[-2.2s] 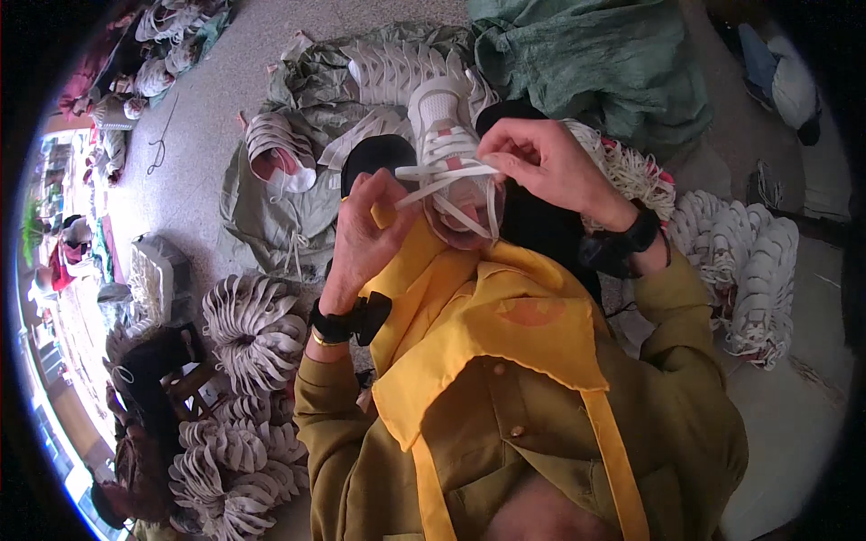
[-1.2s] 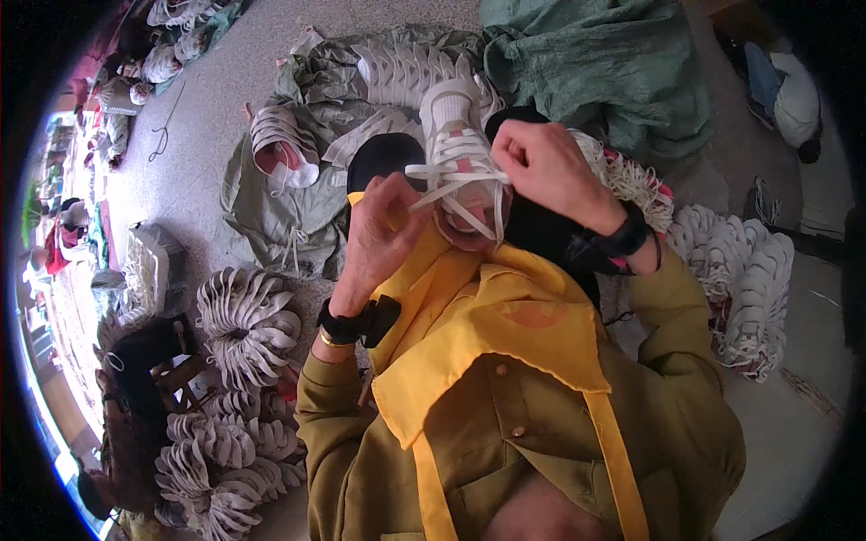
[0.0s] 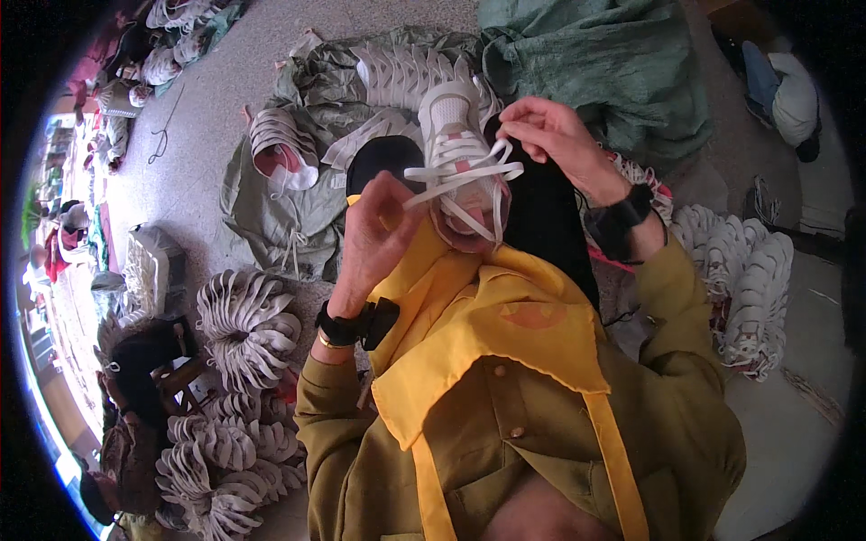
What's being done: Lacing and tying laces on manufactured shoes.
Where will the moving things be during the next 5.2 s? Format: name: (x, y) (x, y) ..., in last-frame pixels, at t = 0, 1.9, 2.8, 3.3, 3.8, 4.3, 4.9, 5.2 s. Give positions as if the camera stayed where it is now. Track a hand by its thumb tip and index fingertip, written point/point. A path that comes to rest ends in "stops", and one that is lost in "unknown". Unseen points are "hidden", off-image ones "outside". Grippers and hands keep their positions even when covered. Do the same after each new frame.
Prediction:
white and pink laced sneaker upper: (460, 168) (332, 91) hidden hidden hidden hidden hidden hidden
white sneaker upper with pink tabs: hidden (507, 168) (493, 146) (459, 159) (460, 158) (459, 162) (447, 170) (445, 169)
white flat shoelace: (464, 176) (267, 77) hidden hidden hidden hidden hidden hidden
left hand: (415, 213)/(407, 204) (311, 177)/(294, 136) (476, 234)/(485, 207) (422, 228)/(411, 214) (445, 210)/(445, 182) (441, 209)/(452, 189) (431, 211)/(433, 197) (433, 215)/(433, 198)
right hand: (508, 125)/(506, 123) (594, 183)/(584, 139) (563, 214)/(570, 191) (482, 240)/(490, 221) (482, 243)/(481, 233) (502, 241)/(497, 226) (561, 162)/(561, 156) (572, 151)/(573, 153)

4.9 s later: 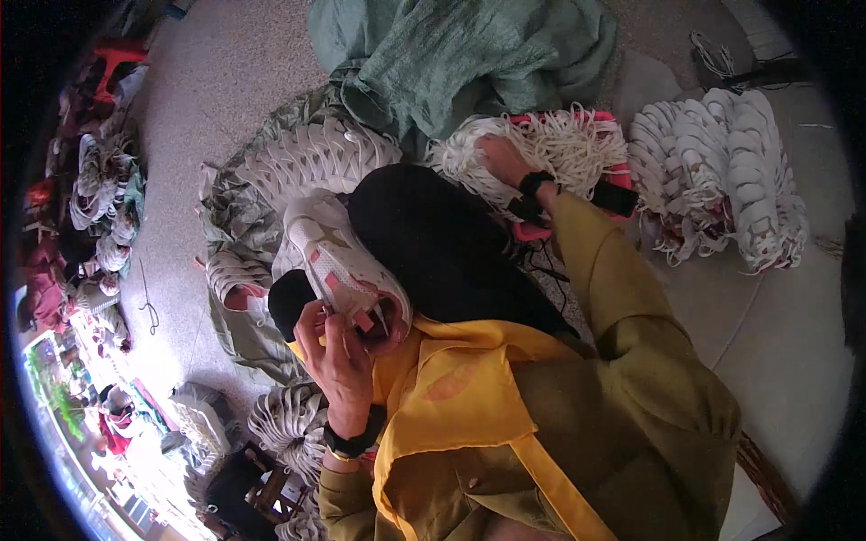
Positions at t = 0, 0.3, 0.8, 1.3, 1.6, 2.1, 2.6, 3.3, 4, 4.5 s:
white flat shoelace: hidden hidden (377, 207) (370, 261) (394, 220) (390, 229) (354, 289) (355, 290) (342, 245) (335, 238)
left hand: (345, 326)/(338, 315) (350, 327)/(338, 318) (342, 299)/(325, 280) (328, 326)/(331, 330) (309, 337)/(312, 342) (342, 319)/(341, 319) (354, 305)/(342, 305) (351, 302)/(334, 303) (334, 264)/(315, 272) (332, 249)/(313, 262)
right hand: (479, 154)/(476, 147) (480, 140)/(483, 141) (389, 204)/(391, 199) (440, 181)/(441, 180) (524, 87)/(525, 86) (481, 109)/(479, 93) (370, 277)/(365, 272) (371, 279)/(368, 275) (351, 236)/(355, 226) (345, 233)/(345, 228)

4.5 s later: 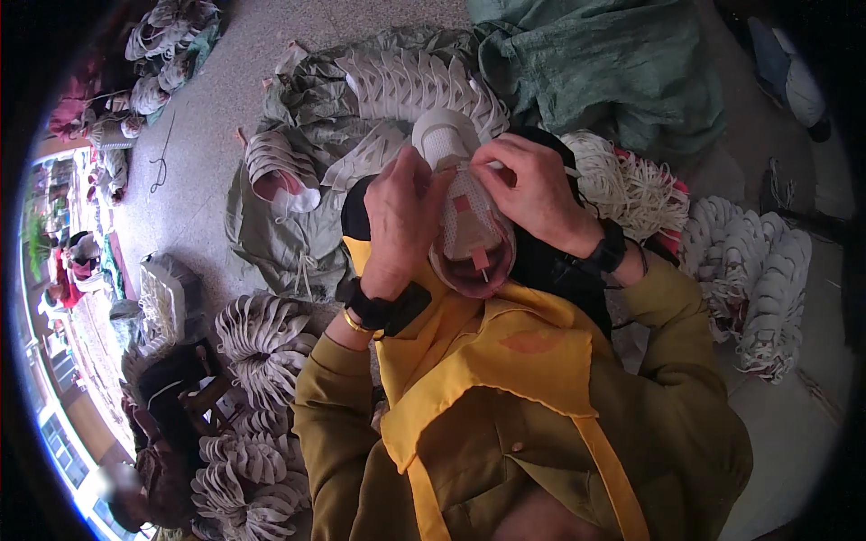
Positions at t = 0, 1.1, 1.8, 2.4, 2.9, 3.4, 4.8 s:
white flat shoelace: (463, 166) (461, 161) (449, 164) (449, 166) (448, 165) (447, 166) (444, 157)
left hand: (449, 175)/(422, 176) (443, 172)/(422, 177) (432, 174)/(424, 172) (429, 177)/(423, 174) (430, 175)/(423, 173) (437, 174)/(427, 173) (432, 165)/(429, 161)
right hand: (478, 166)/(481, 161) (467, 156)/(469, 151) (461, 160)/(465, 155) (468, 160)/(473, 155) (462, 162)/(469, 161) (458, 161)/(463, 157) (452, 163)/(452, 150)

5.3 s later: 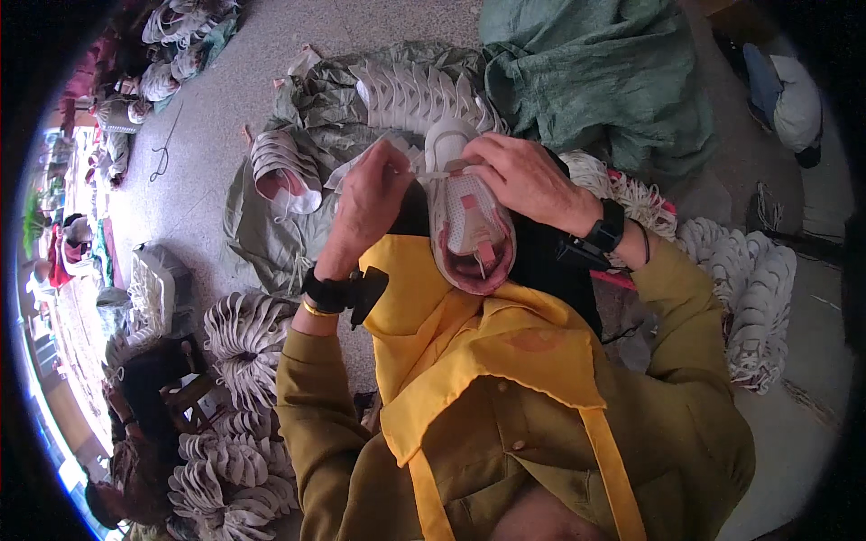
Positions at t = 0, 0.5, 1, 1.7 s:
white flat shoelace: (436, 176) (452, 174) (481, 163) (465, 170)
left hand: (404, 175)/(401, 166) (424, 174)/(423, 170) (427, 180)/(427, 171) (276, 235)/(275, 234)
right hand: (477, 165)/(473, 155) (479, 162)/(481, 155) (517, 147)/(515, 136) (605, 129)/(591, 123)

